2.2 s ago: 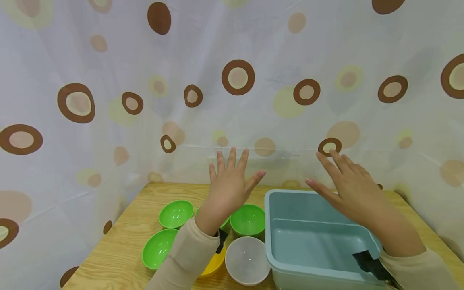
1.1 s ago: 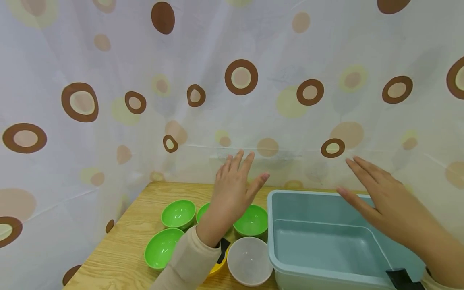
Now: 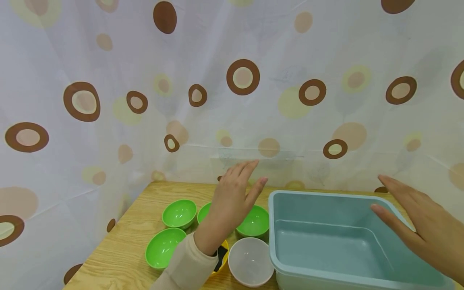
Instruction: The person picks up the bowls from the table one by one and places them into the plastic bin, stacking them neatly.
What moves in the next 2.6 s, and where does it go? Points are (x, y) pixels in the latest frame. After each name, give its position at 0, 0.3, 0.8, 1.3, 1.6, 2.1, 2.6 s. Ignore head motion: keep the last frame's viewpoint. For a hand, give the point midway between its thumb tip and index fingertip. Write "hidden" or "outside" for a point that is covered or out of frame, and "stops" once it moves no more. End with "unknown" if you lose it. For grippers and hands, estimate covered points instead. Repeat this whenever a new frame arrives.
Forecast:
left hand: (267, 170) (266, 173) (264, 176) (261, 181) (260, 185) (259, 199) (259, 219)
right hand: (377, 188) (385, 192) (398, 198) (404, 201) (407, 204) (406, 208) (403, 212)

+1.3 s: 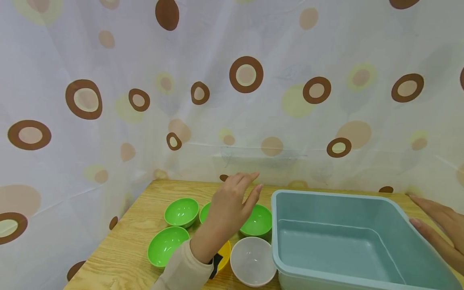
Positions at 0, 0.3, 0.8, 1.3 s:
left hand: (265, 180) (263, 185) (263, 198) (262, 218)
right hand: (411, 201) (413, 204) (412, 208) (408, 212)

